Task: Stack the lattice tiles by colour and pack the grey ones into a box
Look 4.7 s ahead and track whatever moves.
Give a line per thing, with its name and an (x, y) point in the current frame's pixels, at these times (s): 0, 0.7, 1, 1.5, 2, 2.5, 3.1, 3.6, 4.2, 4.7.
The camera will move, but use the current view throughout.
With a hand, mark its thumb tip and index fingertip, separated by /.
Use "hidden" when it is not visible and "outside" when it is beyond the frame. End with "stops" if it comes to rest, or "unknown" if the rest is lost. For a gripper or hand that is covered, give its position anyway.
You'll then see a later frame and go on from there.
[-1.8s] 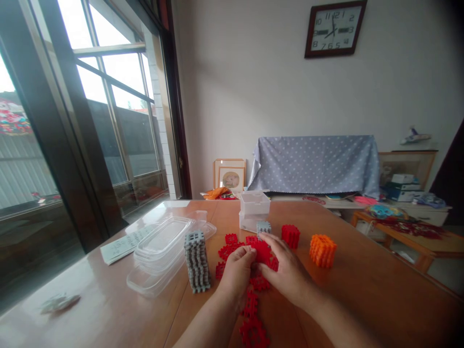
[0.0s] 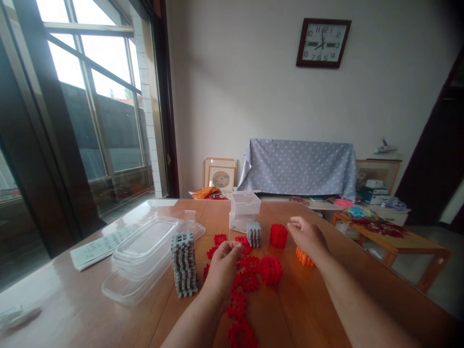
red lattice tile: hidden hidden hidden hidden hidden (233, 265) (240, 252) (263, 265) (277, 253) (274, 260)
left hand: (246, 245)/(241, 249) (232, 250)/(232, 247) (226, 267)/(229, 265) (233, 266)/(232, 257) (232, 270)/(230, 264) (230, 267)/(229, 263) (240, 248)/(241, 248) (257, 253)/(254, 260) (252, 249)/(248, 255) (248, 252)/(245, 258)
right hand: (290, 224)/(290, 220) (272, 261)/(283, 276) (277, 259)/(289, 273) (276, 259)/(284, 272) (281, 254)/(286, 267) (284, 251)/(290, 264) (282, 254)/(283, 263) (272, 282)/(261, 250) (281, 265)/(278, 248) (280, 270)/(276, 254)

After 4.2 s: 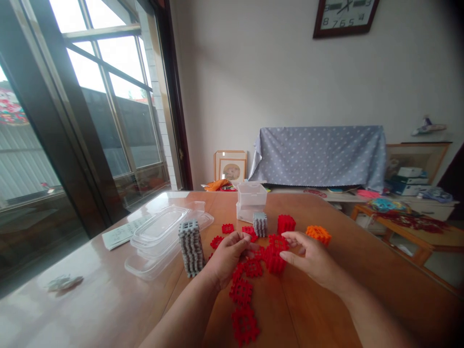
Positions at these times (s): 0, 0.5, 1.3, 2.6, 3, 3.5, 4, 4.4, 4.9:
red lattice tile: (253, 269) (253, 269) hidden (256, 267) (244, 249) (264, 243) (273, 240) (276, 247) (275, 249)
left hand: (252, 237)/(249, 243) (249, 240)/(247, 246) (267, 261)/(265, 250) (252, 276)/(251, 277) (246, 249)/(244, 256) (257, 241)/(254, 247) (258, 242)/(254, 246) (250, 238)/(246, 243) (250, 239)/(247, 244)
right hand: (283, 254)/(281, 238) (282, 259)/(279, 244) (286, 250)/(281, 237) (288, 241)/(283, 233) (291, 237)/(285, 231) (274, 257)/(272, 229) (279, 252)/(277, 234) (282, 255)/(279, 240) (284, 257)/(281, 241)

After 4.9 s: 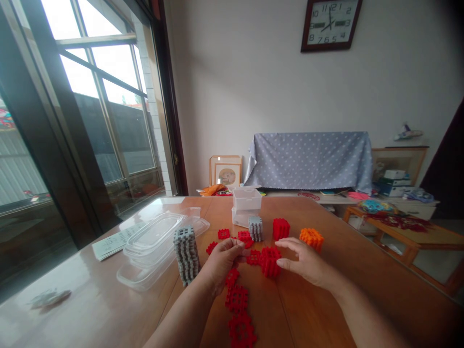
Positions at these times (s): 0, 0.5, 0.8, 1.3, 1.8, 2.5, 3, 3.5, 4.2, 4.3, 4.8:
red lattice tile: (241, 331) (241, 331) (242, 329) (240, 326) (245, 283) (255, 254) (257, 259) (259, 255) (273, 246) (273, 248) (270, 253)
red lattice tile: (236, 300) (236, 300) (236, 300) (236, 300) (236, 300) (236, 300) (236, 300) (236, 300) (236, 300) (236, 300) (234, 287)
left hand: (246, 244)/(243, 249) (243, 242)/(239, 247) (243, 242)/(240, 247) (244, 244)/(240, 248) (247, 244)/(244, 251) (249, 252)/(247, 245) (254, 256)/(251, 247) (250, 253)/(248, 249) (247, 255)/(245, 254) (244, 263)/(243, 261) (238, 294)/(246, 271)
right hand: (279, 261)/(276, 245) (246, 341)/(246, 311) outside/(243, 331) outside/(239, 315) (255, 276)/(258, 290) (267, 255)/(259, 246) (265, 254)/(260, 248) (267, 264)/(262, 240) (280, 254)/(276, 239) (281, 256)/(276, 241) (280, 261)/(275, 242)

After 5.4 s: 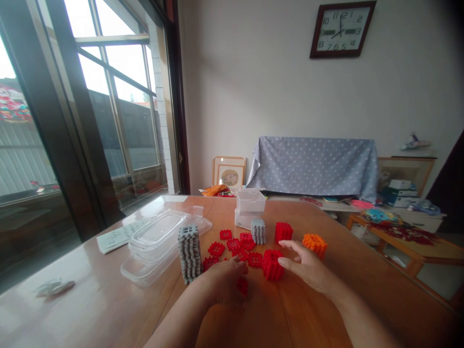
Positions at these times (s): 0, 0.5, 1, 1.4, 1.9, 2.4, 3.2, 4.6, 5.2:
red lattice tile: (241, 286) (247, 265) (262, 258) (267, 258) (269, 254) (264, 254) (272, 245) (274, 255) (274, 255)
left hand: (243, 308)/(247, 278) (254, 280)/(249, 267) (256, 246)/(259, 250) (255, 254)/(254, 242) (258, 254)/(257, 248) (258, 254)/(253, 251) (257, 248)/(256, 256) (233, 275)/(234, 264) (232, 269)/(237, 265)
right hand: (281, 259)/(279, 244) (288, 245)/(285, 238) (263, 274)/(258, 249) (265, 267)/(261, 245) (270, 263)/(270, 235) (273, 263)/(270, 236) (278, 257)/(276, 236) (283, 252)/(280, 242) (284, 250)/(280, 241)

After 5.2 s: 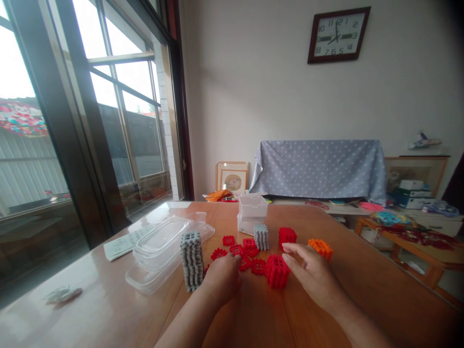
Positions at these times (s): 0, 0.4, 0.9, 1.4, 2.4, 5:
red lattice tile: (238, 269) (238, 255) (264, 259) (266, 263) (268, 269) (272, 272)
left hand: (234, 276)/(240, 272) (232, 262)/(238, 262) (257, 260)/(255, 251) (258, 259)/(252, 250) (263, 271)/(259, 263) (268, 270)/(267, 266)
right hand: (287, 257)/(283, 247) (287, 256)/(283, 246) (273, 271)/(272, 246) (275, 276)/(268, 254) (274, 279)/(272, 254) unknown

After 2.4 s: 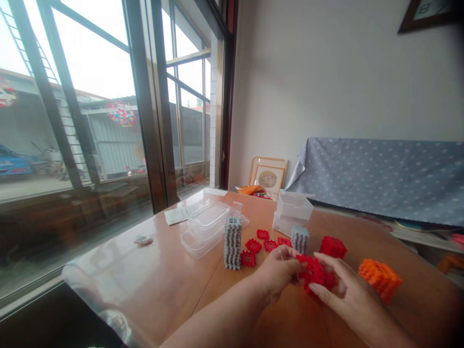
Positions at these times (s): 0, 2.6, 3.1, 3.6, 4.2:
red lattice tile: (310, 270) (315, 275) (317, 273) (319, 270) (322, 266)
left hand: (307, 270)/(301, 261) (310, 271)/(309, 267) (311, 269)/(307, 261) (301, 257)/(302, 252) (309, 277)/(320, 275)

